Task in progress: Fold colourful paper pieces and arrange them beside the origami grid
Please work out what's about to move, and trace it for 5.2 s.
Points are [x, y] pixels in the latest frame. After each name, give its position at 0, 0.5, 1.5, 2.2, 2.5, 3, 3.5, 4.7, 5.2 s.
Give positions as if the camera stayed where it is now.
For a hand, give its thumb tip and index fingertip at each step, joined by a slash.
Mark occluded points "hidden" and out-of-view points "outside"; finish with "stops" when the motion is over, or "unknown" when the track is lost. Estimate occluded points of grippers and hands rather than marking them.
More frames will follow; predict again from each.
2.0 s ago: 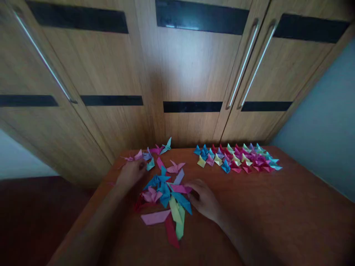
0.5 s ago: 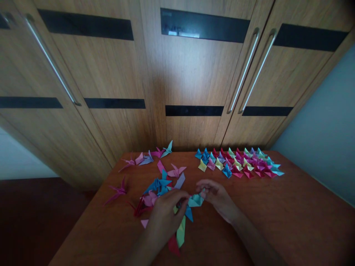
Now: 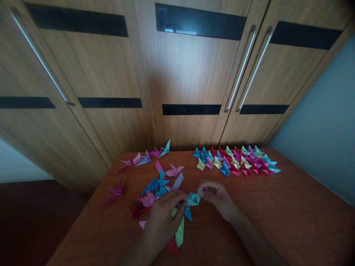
mint green origami piece: [193, 199] [198, 203] [216, 172] [217, 175] [220, 175] hidden hidden [216, 173] [216, 173]
left hand: [185, 203]/[192, 199] [191, 211]/[200, 209] [214, 176]/[216, 179] [216, 179]/[215, 183] [220, 179]/[219, 180] [222, 177]/[221, 177] [222, 176]/[222, 176] [144, 210]/[146, 197] [140, 208]/[144, 197]
right hand: [200, 194]/[199, 194] [200, 189]/[196, 189] [194, 202]/[190, 202] [193, 204]/[190, 202] [192, 203]/[189, 201] [193, 204]/[190, 201] [193, 204]/[191, 202] [190, 208]/[185, 199] [190, 202]/[186, 192]

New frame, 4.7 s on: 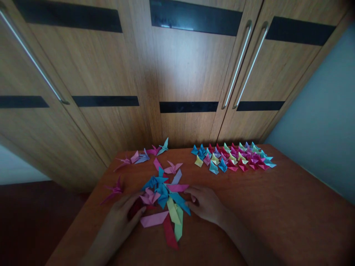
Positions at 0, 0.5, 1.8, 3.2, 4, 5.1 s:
red paper crane: [136, 207] [135, 206] [138, 213] [136, 192] [146, 181] [142, 181]
left hand: [143, 207]/[145, 194] [139, 205]/[143, 194] [141, 218]/[138, 186] [130, 199]/[129, 185] [150, 188]/[153, 179] [140, 157]/[138, 160]
right hand: [189, 203]/[184, 195] [188, 197]/[184, 188] [189, 197]/[183, 191] [186, 199]/[182, 192] [187, 201]/[180, 195] [190, 192]/[186, 192]

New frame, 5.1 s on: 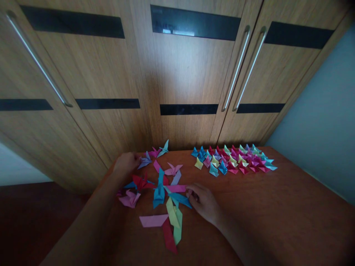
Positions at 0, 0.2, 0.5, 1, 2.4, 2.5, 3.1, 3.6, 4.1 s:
small pink origami piece: [137, 157] [137, 158] [135, 161] hidden [190, 203] [190, 203] [189, 191] [208, 167] [208, 165]
right hand: [190, 194]/[186, 194] [190, 195]/[186, 195] [190, 195]/[186, 196] [190, 195]/[185, 193] [194, 189]/[190, 197] [193, 189]/[191, 198] [192, 191]/[189, 195] [187, 205]/[185, 204] [188, 206]/[185, 203]

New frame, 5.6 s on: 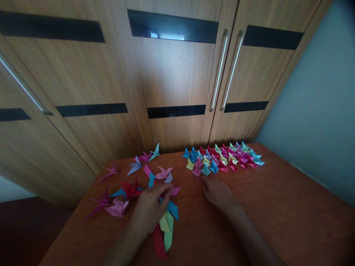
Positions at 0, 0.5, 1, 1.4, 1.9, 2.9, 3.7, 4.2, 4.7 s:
blue paper crane: [149, 198] [149, 198] [149, 198] [149, 198] [146, 202] [171, 205] [170, 213] [171, 213] [171, 209]
flat pink folded paper: [127, 228] [127, 228] [143, 230] [149, 221] [131, 219] stops
flat red folded paper: [159, 244] [159, 244] [159, 244] [151, 242] [148, 245] stops
yellow and green folded papers: [167, 225] [167, 225] [167, 225] [157, 218] [153, 201] stops
flat blue folded paper: [173, 209] [173, 209] [173, 209] [161, 210] [160, 211] hidden [143, 212] stops
left hand: [170, 192]/[175, 188] [157, 215]/[164, 210] [134, 235]/[138, 224] [145, 237]/[152, 220] [146, 214]/[145, 200] [165, 208]/[164, 223] [167, 216]/[172, 219] [161, 214]/[163, 224] [155, 210]/[154, 228]
right hand: [206, 186]/[202, 180] [206, 185]/[205, 180] [181, 227]/[176, 197] [169, 222]/[164, 198] [174, 209]/[169, 199] [178, 200]/[177, 199] [172, 214]/[171, 213] [182, 204]/[182, 212] [187, 195]/[191, 209]

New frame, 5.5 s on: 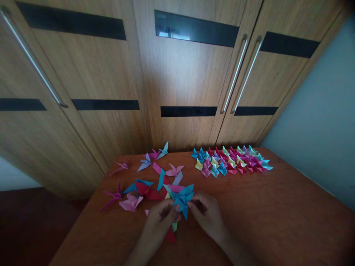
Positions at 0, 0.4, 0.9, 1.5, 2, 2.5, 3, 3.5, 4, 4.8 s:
blue paper crane: [183, 199] [185, 197] [205, 180] [210, 182] [213, 178] stops
left hand: [181, 205]/[180, 219] [182, 206]/[180, 220] [181, 206]/[183, 219] [180, 206]/[182, 219] [178, 203]/[181, 215] [178, 204]/[181, 216] [179, 204]/[181, 216] [170, 207]/[171, 207] [171, 221]/[176, 212] [141, 204]/[137, 194]
right hand: [189, 204]/[187, 206] [192, 199]/[192, 204] [209, 186]/[209, 189] [216, 187]/[217, 190] [217, 185]/[219, 189] [218, 183]/[220, 187] [217, 184]/[220, 187] [197, 197]/[197, 203] [195, 201]/[196, 207] [196, 202]/[195, 207]

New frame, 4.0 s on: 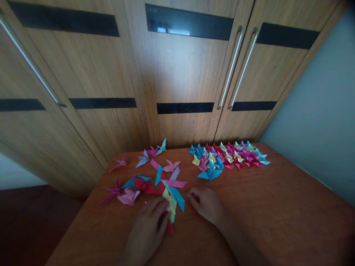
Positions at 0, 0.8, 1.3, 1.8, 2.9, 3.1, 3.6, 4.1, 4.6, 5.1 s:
pink paper crane: [128, 197] [132, 199] [134, 198] [134, 198] [189, 187] [185, 187] [183, 197] [185, 198] [185, 195] [178, 188]
left hand: [166, 214]/[172, 205] [138, 199]/[134, 189] [138, 200]/[132, 189] [134, 200]/[131, 190] [187, 200]/[189, 194] [175, 191]/[174, 180] [181, 199]/[185, 202] [181, 198]/[181, 204] [179, 197]/[179, 202] [177, 190]/[176, 197]
right hand: [191, 195]/[191, 201] [192, 196]/[191, 201] [211, 176]/[214, 178] [213, 177]/[217, 178] [192, 189]/[188, 187] [192, 191]/[187, 189] [187, 195]/[185, 198] [195, 191]/[195, 199] [200, 181]/[201, 190] [185, 201]/[186, 199]

